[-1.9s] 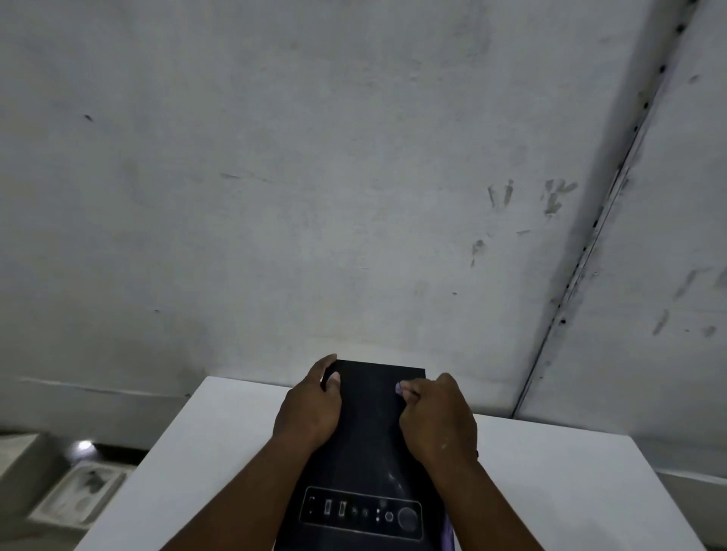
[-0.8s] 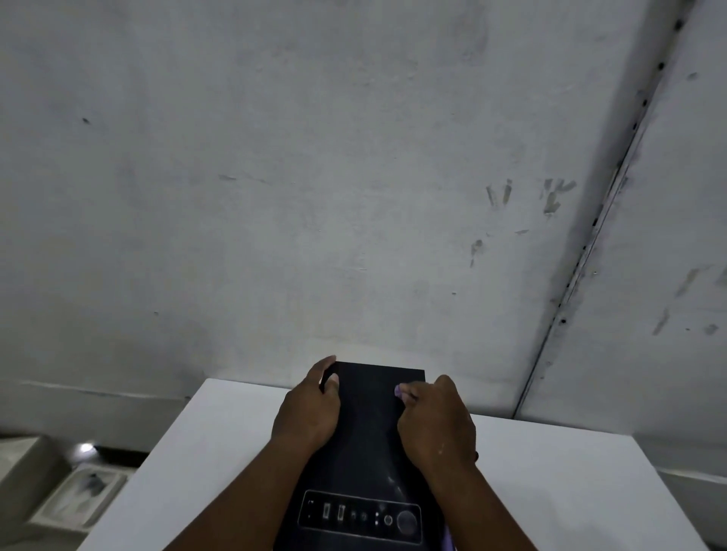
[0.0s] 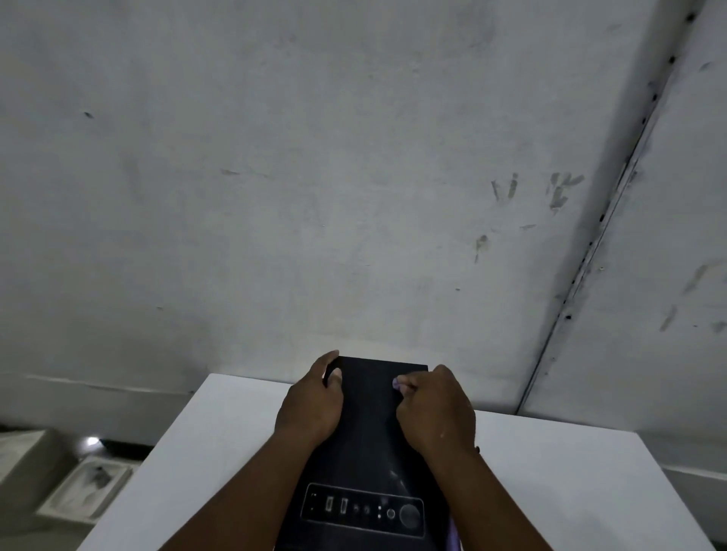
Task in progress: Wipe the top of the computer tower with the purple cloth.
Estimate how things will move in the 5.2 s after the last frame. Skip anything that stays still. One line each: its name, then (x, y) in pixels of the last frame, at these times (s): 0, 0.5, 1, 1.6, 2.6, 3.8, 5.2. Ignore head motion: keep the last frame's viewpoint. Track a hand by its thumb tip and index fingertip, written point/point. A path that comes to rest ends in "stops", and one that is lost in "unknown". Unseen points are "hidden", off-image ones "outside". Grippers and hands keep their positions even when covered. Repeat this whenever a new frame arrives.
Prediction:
purple cloth: (398, 383) (389, 400) (391, 429) (388, 504) (515, 531) (371, 331) (352, 355)
left hand: (334, 367)/(336, 348) (333, 365)/(335, 348) (334, 367)/(335, 350) (335, 369)/(334, 353) (435, 393)/(446, 401) (318, 254)/(317, 259) (349, 353)/(351, 359)
right hand: (409, 382)/(395, 381) (400, 392)/(388, 394) (395, 424)/(385, 423) (388, 495)/(374, 489) (451, 402)/(460, 402) (412, 369)/(416, 362) (411, 369)/(416, 356)

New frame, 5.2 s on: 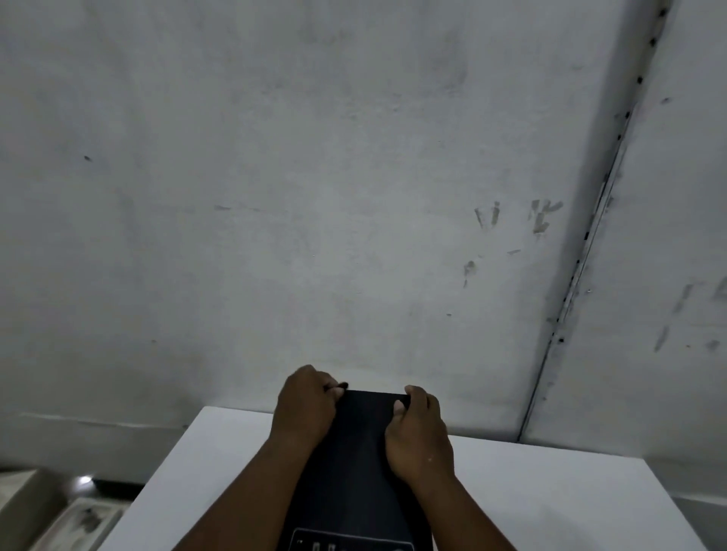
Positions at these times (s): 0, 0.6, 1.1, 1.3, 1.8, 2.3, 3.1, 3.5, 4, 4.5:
purple cloth: (342, 386) (352, 381) (357, 380) (367, 398) (356, 409) (339, 409) (335, 416) (329, 416) (345, 423) (348, 433)
left hand: (338, 384)/(341, 391) (344, 379)/(345, 385) (352, 378)/(354, 384) (371, 396)/(375, 395) (367, 405)/(371, 403) (351, 403)/(352, 401) (348, 414)/(348, 412) (341, 412)/(342, 410) (355, 419)/(359, 416) (360, 432)/(364, 429)

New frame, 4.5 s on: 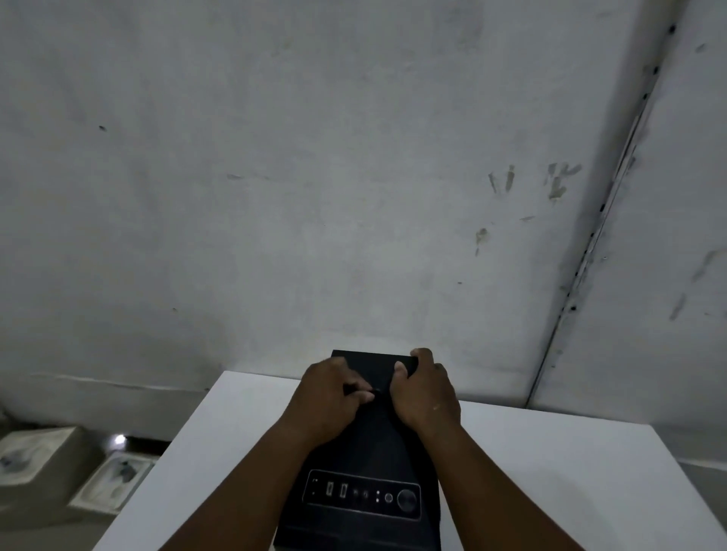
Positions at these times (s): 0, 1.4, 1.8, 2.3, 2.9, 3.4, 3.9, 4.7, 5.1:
purple cloth: (359, 390) (347, 423) (289, 445) (357, 370) (350, 399) (433, 426) (433, 428) (433, 445) (433, 443)
left hand: (371, 389)/(374, 386) (369, 425)/(375, 420) (346, 339)/(346, 348) (371, 289)/(367, 281) (331, 380)/(330, 362) (327, 379)/(338, 362) stops
right hand: (400, 361)/(413, 353) (400, 361)/(413, 353) (384, 351)/(388, 333) (399, 288)/(389, 269) (353, 395)/(350, 386) (332, 427)/(335, 423) (336, 427)/(328, 417) (314, 426)/(310, 418) (314, 425)/(308, 416)

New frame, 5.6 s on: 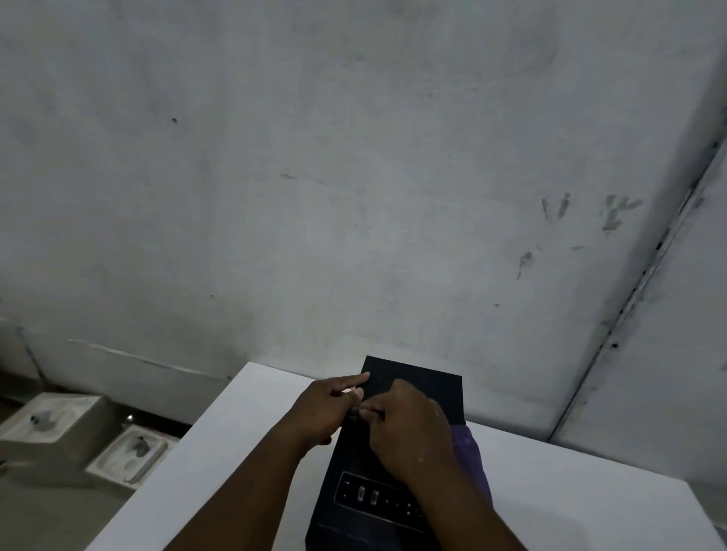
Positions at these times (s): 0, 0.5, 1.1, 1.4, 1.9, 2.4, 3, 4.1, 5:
purple cloth: (468, 457) (471, 452) (473, 452) (472, 451) (469, 459) (471, 455) (472, 476) (474, 464) (380, 458)
right hand: (360, 402)/(353, 398) (357, 419)/(348, 412) (368, 421)/(358, 413) (365, 422)/(359, 414) (374, 399)/(366, 406) (360, 410)/(354, 404) (344, 448)/(337, 436) (362, 425)/(355, 413) (379, 453)/(373, 443)

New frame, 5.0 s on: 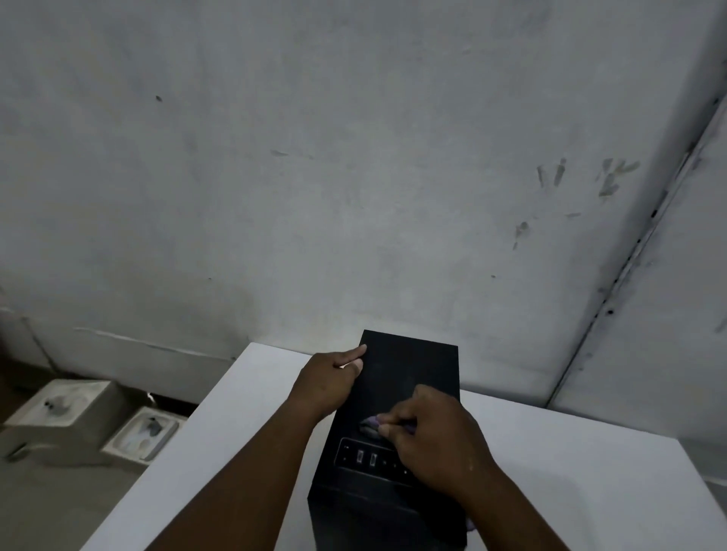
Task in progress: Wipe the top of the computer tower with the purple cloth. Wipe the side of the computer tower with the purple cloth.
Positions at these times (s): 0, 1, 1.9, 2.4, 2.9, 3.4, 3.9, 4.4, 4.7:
purple cloth: (377, 424) (372, 456) (440, 413) (427, 398) (304, 367) (302, 494) (325, 433) (320, 430) (332, 438)
left hand: (358, 356)/(366, 342) (357, 358)/(364, 346) (415, 374)/(415, 384) (373, 316)/(392, 344) (327, 298)/(333, 322) (382, 422)/(381, 409) (433, 471)/(442, 461) (446, 486)/(459, 478) (444, 499)/(456, 493)
right hand: (376, 419)/(370, 411) (366, 441)/(362, 428) (406, 390)/(410, 383) (421, 412)/(434, 410) (359, 390)/(366, 347) (413, 398)/(411, 380) stops

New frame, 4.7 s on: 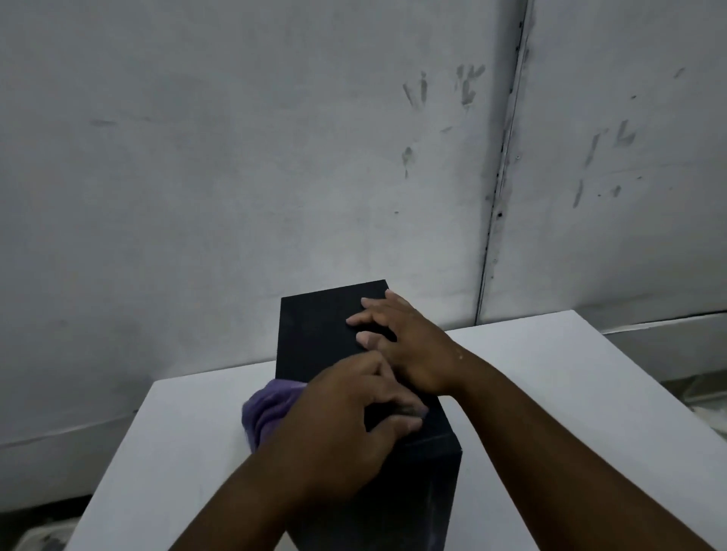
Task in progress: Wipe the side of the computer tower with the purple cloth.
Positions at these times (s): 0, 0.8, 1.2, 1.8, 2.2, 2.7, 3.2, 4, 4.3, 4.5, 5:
purple cloth: (273, 409) outside outside outside outside outside outside outside outside outside outside
left hand: (422, 413)/(431, 402) (299, 502)/(295, 494) (289, 526)/(288, 504) (311, 518)/(309, 495) (315, 536)/(314, 511) (318, 549)/(318, 530) outside (296, 545)/(294, 532) outside/(313, 543) outside outside/(326, 549)
right hand: (359, 331)/(346, 316) (312, 417)/(327, 415) (343, 438)/(358, 429) (362, 463)/(366, 440) (350, 475)/(373, 443) (349, 478)/(371, 448) (360, 479)/(370, 451) stops

